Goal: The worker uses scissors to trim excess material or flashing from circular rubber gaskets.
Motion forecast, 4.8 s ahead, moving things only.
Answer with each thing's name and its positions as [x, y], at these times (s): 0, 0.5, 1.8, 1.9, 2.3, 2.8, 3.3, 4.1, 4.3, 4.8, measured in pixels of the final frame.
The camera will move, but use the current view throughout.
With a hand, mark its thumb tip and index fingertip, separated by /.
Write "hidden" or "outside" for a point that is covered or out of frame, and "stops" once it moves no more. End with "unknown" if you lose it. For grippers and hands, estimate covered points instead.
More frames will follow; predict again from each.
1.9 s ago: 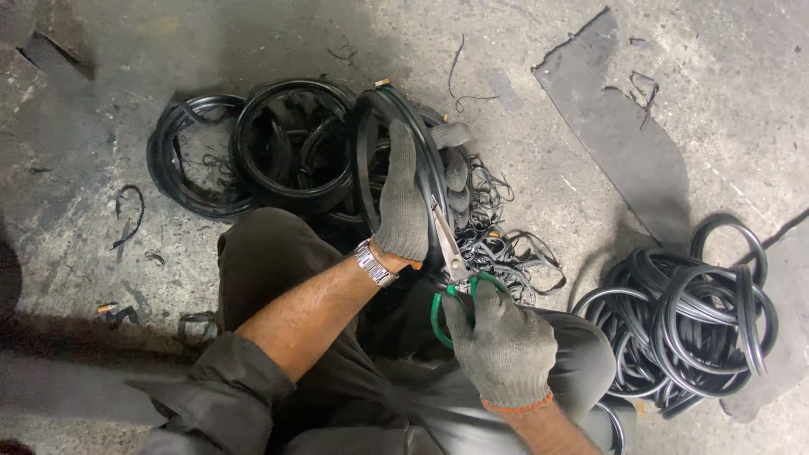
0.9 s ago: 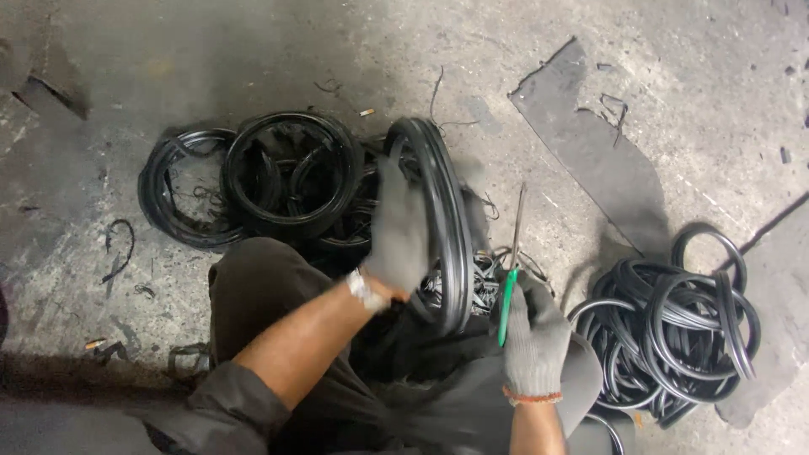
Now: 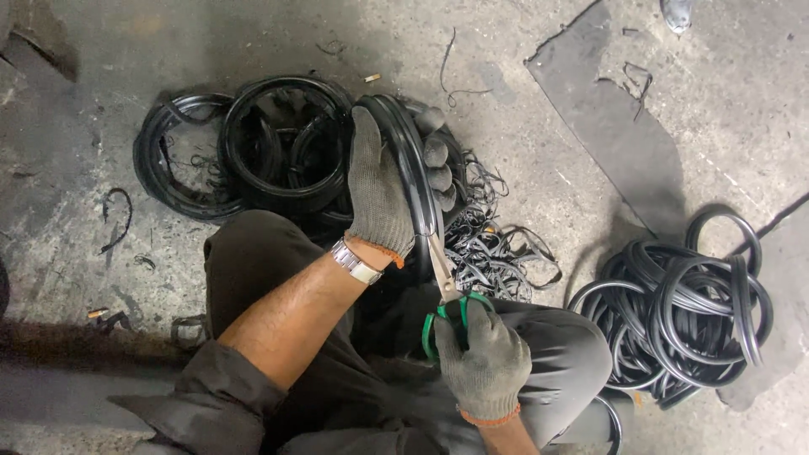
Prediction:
green-handled scissors: [449, 289] [448, 283] [448, 233] [454, 207] [549, 238] [467, 289] [460, 286] [458, 261] [460, 255] [551, 239]
black rubber ring gasket: [412, 179] [410, 178] [400, 158] [401, 161] [426, 188] [428, 173] [427, 177] [412, 165] [413, 168] [447, 180]
left hand: [354, 115]/[428, 122] [360, 115]/[432, 123] [415, 169]/[451, 170] [413, 166]/[464, 176] [361, 151]/[465, 151] [369, 118]/[450, 124] [365, 112]/[440, 118] [398, 146]/[448, 154] [406, 150]/[444, 158] [404, 163]/[503, 166]
right hand: [438, 320]/[468, 304] [434, 312]/[469, 308] [432, 260]/[471, 249] [443, 238]/[474, 225] [600, 246]/[532, 247] [463, 319]/[485, 300] [446, 311]/[481, 306] [446, 290]/[483, 276] [446, 282]/[484, 269] [543, 259]/[536, 248]

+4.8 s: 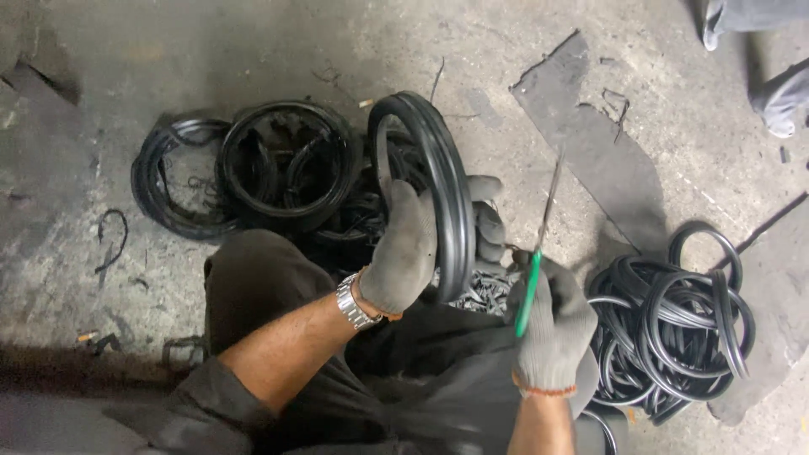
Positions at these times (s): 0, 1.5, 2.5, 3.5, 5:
green-handled scissors: [537, 250] [449, 289] [529, 254] [474, 300] [447, 285]
black rubber ring gasket: [436, 196] [405, 189] [414, 189] [403, 199] [398, 185]
left hand: [395, 181]/[490, 182] [395, 174]/[430, 173] [393, 172]/[465, 176] [360, 135]/[429, 134] [363, 145]/[425, 143]
right hand: [530, 270]/[523, 259] [436, 316]/[470, 308] [523, 273]/[514, 262] [474, 332]/[478, 307] [438, 313]/[471, 303]

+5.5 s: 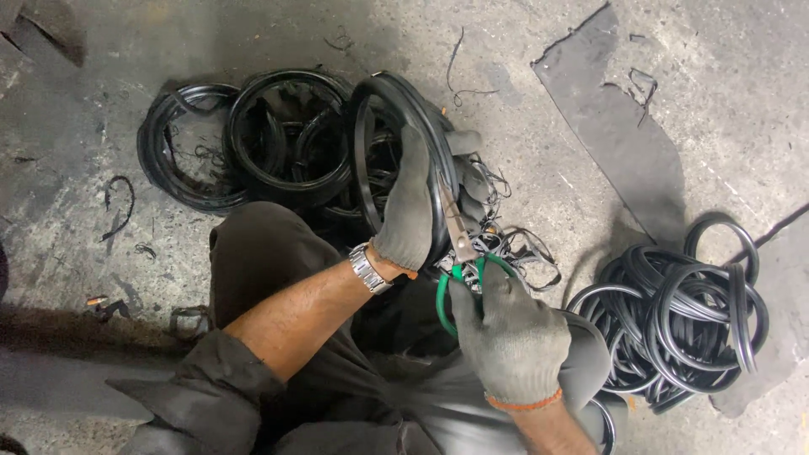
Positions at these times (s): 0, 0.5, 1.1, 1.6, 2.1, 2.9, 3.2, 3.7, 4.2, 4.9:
green-handled scissors: [464, 249] [556, 249] [461, 297] [463, 290] [461, 263] [451, 300] [443, 293] [442, 287] [475, 252] [453, 277]
black rubber ring gasket: [417, 166] [447, 188] [425, 169] [424, 179] [421, 181] [458, 174] [449, 179] [442, 175] [457, 193] [450, 188]
left hand: [408, 133]/[478, 149] [400, 152]/[503, 154] [365, 110]/[458, 117] [373, 116]/[459, 117] [395, 127]/[471, 138] [464, 151]/[473, 155] [457, 128]/[465, 143] [448, 127]/[463, 131] [470, 165]/[477, 167] [460, 153]/[465, 154]
right hand: [454, 281]/[490, 261] [550, 271]/[543, 257] [453, 327]/[485, 307] [449, 317]/[486, 299] [452, 290]/[486, 274] [446, 320]/[460, 298] [430, 318]/[460, 301] [430, 316]/[459, 294] [465, 279]/[482, 264] [445, 302]/[465, 286]

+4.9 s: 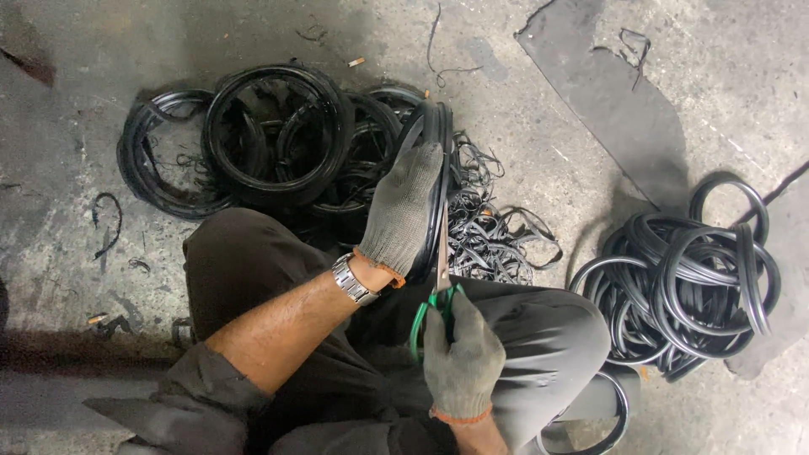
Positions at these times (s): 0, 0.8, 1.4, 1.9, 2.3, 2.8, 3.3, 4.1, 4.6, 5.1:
green-handled scissors: [442, 283] [449, 294] [432, 284] [434, 266] [470, 255] [433, 295] [456, 253] [437, 292] [435, 274] [460, 240]
black rubber ring gasket: [431, 190] [431, 188] [420, 181] [423, 171] [445, 188] [430, 182] [440, 185] [437, 190] [428, 180] [439, 180]
left hand: [437, 153]/[446, 152] [436, 153]/[447, 163] [422, 134]/[430, 142] [430, 146]/[440, 150] [447, 162]/[450, 176] [433, 141]/[440, 150] [451, 162]/[451, 168] [444, 153]/[445, 153] [434, 148]/[438, 147] [446, 169]/[450, 160]
right hand: [436, 309]/[456, 292] [446, 317]/[460, 296] [422, 318]/[448, 296] [430, 296]/[446, 280] [464, 282]/[470, 267] [424, 326]/[446, 305] [448, 281]/[461, 270] [431, 320]/[450, 301] [429, 303]/[445, 287] [456, 260]/[467, 254]

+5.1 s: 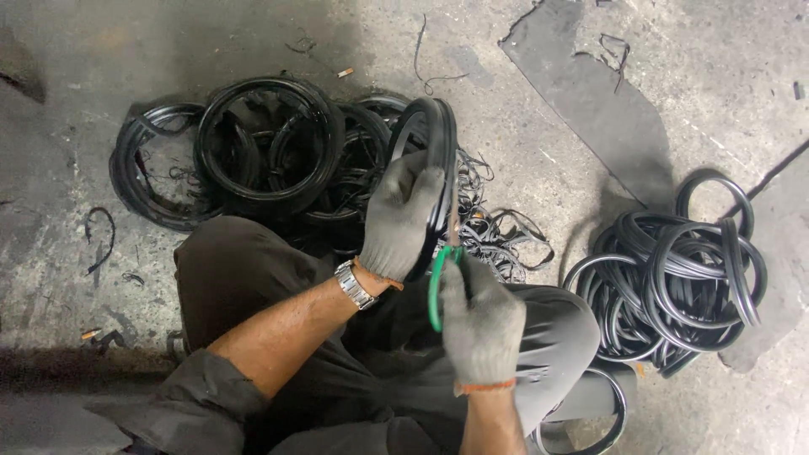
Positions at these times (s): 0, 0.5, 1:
green-handled scissors: [453, 243] [450, 278] [428, 287]
left hand: [437, 173]/[441, 165] [438, 162]/[435, 156] [432, 147]/[433, 156]
right hand: [449, 263]/[460, 257] [450, 300]/[454, 287] [424, 316]/[438, 296]

